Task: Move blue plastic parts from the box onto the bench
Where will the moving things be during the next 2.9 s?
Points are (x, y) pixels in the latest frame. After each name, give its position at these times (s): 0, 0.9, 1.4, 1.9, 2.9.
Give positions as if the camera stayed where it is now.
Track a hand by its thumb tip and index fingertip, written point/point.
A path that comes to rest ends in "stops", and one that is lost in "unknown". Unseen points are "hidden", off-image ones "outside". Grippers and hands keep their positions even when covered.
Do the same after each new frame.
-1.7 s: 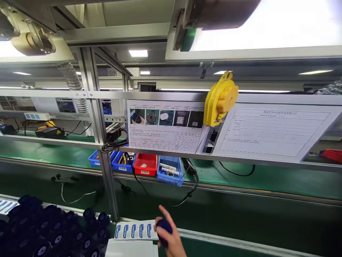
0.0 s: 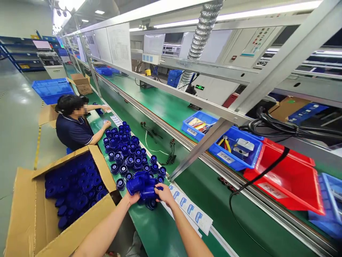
bunch of blue plastic housings: (143, 186) (128, 195) (126, 188) (132, 179) (124, 174)
left hand: (137, 178)/(142, 179) (124, 192)/(127, 197) (125, 182)/(128, 186) (131, 180)/(132, 182) (117, 172)/(121, 172)
right hand: (154, 188)/(154, 187) (138, 194)/(133, 179) (132, 188)/(132, 175) (137, 179)/(141, 171) (123, 174)/(125, 174)

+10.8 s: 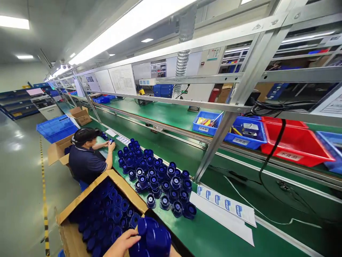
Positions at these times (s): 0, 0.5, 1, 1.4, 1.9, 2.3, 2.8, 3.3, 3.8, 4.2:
bunch of blue plastic housings: (151, 239) (204, 221) (237, 230) (257, 249) (270, 255) outside outside outside (263, 256) outside
left hand: (137, 256)/(144, 239) (174, 250)/(182, 232) (198, 245)/(208, 235) (209, 251)/(218, 242) (231, 242)/(228, 242) outside/(232, 253) outside/(231, 256) outside outside outside/(217, 239)

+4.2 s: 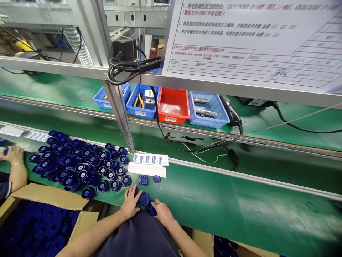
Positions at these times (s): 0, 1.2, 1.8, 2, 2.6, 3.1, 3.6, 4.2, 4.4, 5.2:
bunch of blue plastic housings: (149, 205) (143, 203) (142, 199) (142, 199) (142, 199) (143, 198) (141, 201) (144, 200) (143, 199) (108, 156)
blue plastic housing: (143, 181) (143, 181) (141, 183) (142, 182) (141, 187) (129, 192) (97, 181) (101, 181) (101, 181) (104, 181)
left hand: (137, 210)/(142, 192) (137, 203)/(140, 199) (142, 205)/(141, 182) (143, 202)/(141, 181) (136, 197)/(139, 192) (126, 200)/(126, 198) (96, 175)/(95, 176) (107, 178)/(96, 173) (107, 179)/(96, 174) (107, 182)/(101, 177)
right hand: (155, 217)/(150, 206) (138, 209)/(141, 203) (138, 185)/(142, 180) (138, 185)/(143, 180) (155, 190)/(155, 190) (158, 207)/(153, 198) (155, 211)/(152, 199) (155, 202)/(151, 199) (155, 197)/(152, 197) (116, 154)/(115, 151)

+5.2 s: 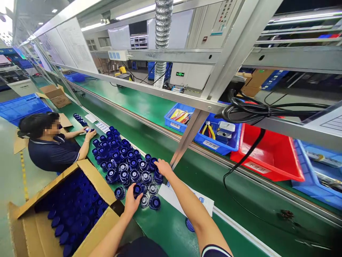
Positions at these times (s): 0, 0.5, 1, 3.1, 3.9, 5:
bunch of blue plastic housings: (157, 171) (161, 172) (165, 175) hidden hidden hidden
left hand: (140, 193)/(137, 183) (143, 193)/(139, 181) (139, 194)/(135, 183) outside (11, 256)/(22, 254) (65, 212)/(65, 210)
right hand: (156, 168)/(156, 165) (157, 171)/(155, 165) (165, 172)/(162, 166) unknown

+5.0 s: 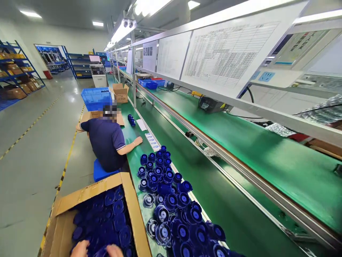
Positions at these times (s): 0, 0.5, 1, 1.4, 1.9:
handful of blue plastic housings: (88, 250) (128, 171) (161, 157) (157, 159) (148, 162)
handful of blue plastic housings: hidden (176, 157) (169, 156) (169, 159) (160, 160)
left hand: (93, 247)/(93, 243) (121, 175)/(123, 173) (162, 159)/(161, 158) (159, 159)/(159, 156) (99, 241)/(97, 246)

